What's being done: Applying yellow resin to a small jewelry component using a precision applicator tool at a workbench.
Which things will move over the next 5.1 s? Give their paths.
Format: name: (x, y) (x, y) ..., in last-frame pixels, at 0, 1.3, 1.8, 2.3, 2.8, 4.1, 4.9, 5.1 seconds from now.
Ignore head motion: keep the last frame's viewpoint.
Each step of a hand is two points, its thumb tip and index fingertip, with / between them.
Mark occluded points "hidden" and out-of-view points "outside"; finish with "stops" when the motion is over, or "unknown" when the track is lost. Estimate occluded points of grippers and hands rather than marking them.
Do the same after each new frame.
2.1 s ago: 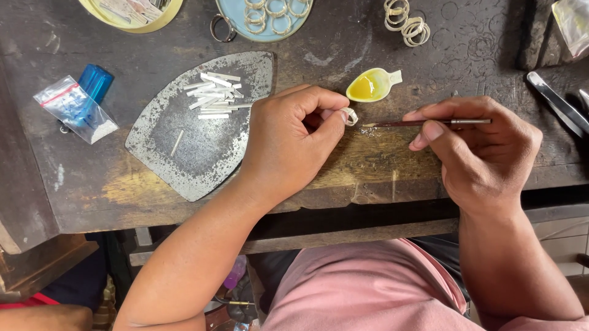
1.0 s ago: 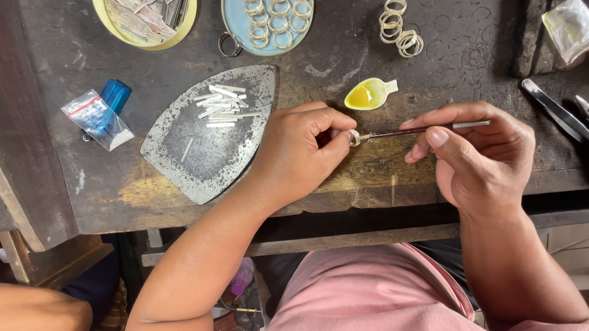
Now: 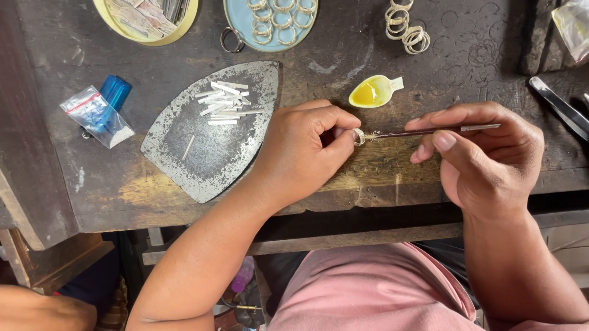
right hand: (435, 136)/(437, 122) (433, 131)/(433, 126) (438, 131)/(437, 124) (439, 129)/(440, 124) (442, 120)/(443, 123) (434, 135)/(434, 126) stops

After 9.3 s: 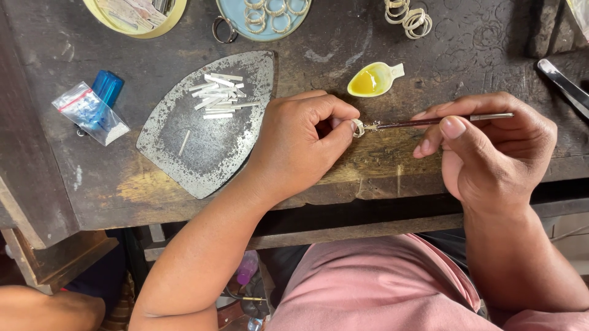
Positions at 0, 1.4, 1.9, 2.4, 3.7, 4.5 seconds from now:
thin brown applicator brush: (439, 120) (441, 119) (453, 119) (437, 121) stops
right hand: (446, 119)/(444, 114) (452, 117)/(452, 114) (458, 112)/(458, 112) (437, 118)/(440, 115) (439, 124)/(436, 120) (440, 125)/(441, 118)

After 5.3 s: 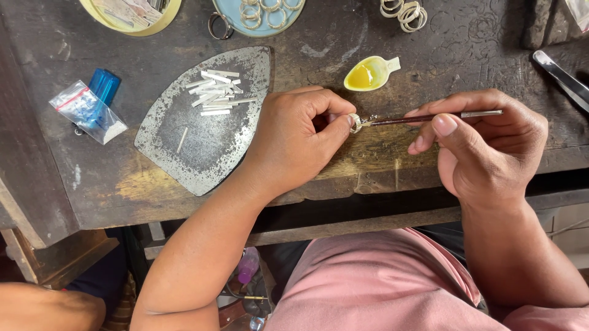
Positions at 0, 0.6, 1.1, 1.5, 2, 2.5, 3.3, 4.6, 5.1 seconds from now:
small silver ring: (354, 122) (358, 123) (360, 127) (361, 127) (355, 131) (354, 129) (384, 217) (337, 204) (334, 205)
thin brown applicator brush: (432, 118) (448, 112) (451, 115) (482, 188) (485, 213) (482, 211) (460, 209) (335, 165) (332, 164)
left hand: (346, 119)/(351, 126) (355, 120)/(362, 113) (360, 125)/(366, 113) (362, 125)/(368, 116) (354, 130)/(355, 134) (352, 129)/(353, 137) (380, 209)/(387, 223) (341, 199)/(345, 194) (341, 200)/(342, 195)
right hand: (437, 115)/(437, 110) (461, 107)/(454, 109) (462, 114)/(456, 112) (502, 182)/(494, 188) (499, 206)/(489, 215) (496, 205)/(489, 215) (471, 204)/(458, 212) (451, 203)/(449, 198) (467, 211)/(460, 204)

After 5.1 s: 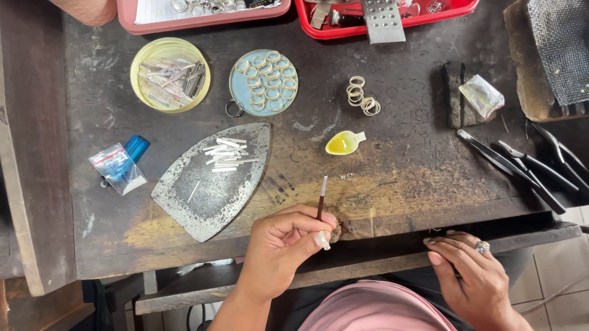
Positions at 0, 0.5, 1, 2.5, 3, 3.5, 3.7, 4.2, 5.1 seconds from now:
small silver ring: (323, 241) (324, 240) (326, 212) (321, 210) (320, 211) (322, 215) (324, 206) (371, 215) (336, 172)
thin brown applicator brush: (320, 207) (320, 205) (325, 176) (317, 179) (318, 181) (321, 181) (321, 171) (370, 175) (408, 139)
left hand: (328, 236)/(329, 232) (327, 236)/(330, 233) (326, 210)/(330, 209) (322, 208)/(323, 204) (319, 207)/(323, 204) (322, 209)/(324, 207) (322, 203)/(326, 200) (370, 209)/(373, 206) (331, 176)/(333, 168)
right hand: (435, 252)/(429, 247) (452, 245)/(446, 242) (435, 194)/(445, 170) (427, 188)/(433, 164) (428, 189)/(433, 166) (426, 194)/(433, 167) (429, 191)/(438, 171) (370, 171)/(356, 163) (405, 138)/(405, 138)

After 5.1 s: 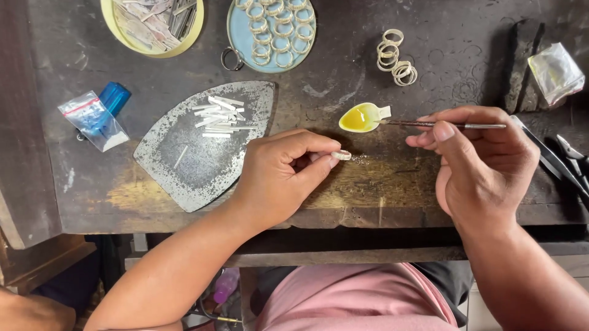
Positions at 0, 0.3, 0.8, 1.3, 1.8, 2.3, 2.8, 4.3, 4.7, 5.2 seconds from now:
small silver ring: (342, 155) (344, 154) (347, 159) (345, 159) (348, 162) (351, 164) (351, 164) (346, 161) (339, 152) (339, 151)
thin brown applicator brush: (440, 124) (441, 124) (425, 121) (423, 123) (435, 146) (420, 151) (417, 152) (424, 127) (426, 164) (408, 172)
left hand: (336, 159)/(340, 150) (339, 158)/(341, 150) (345, 163)/(343, 170) (342, 163)/(342, 168) (339, 163)/(344, 164) (339, 165)/(348, 165) (337, 163)/(348, 165) (344, 163)/(344, 167) (334, 159)/(336, 156) (325, 158)/(337, 155)
right hand: (436, 123)/(436, 122) (444, 122)/(440, 119) (424, 122)/(429, 118) (421, 124)/(425, 120) (448, 143)/(441, 147) (426, 150)/(421, 156) (419, 151)/(417, 150) (421, 129)/(426, 124) (425, 173)/(430, 159) (404, 168)/(404, 165)

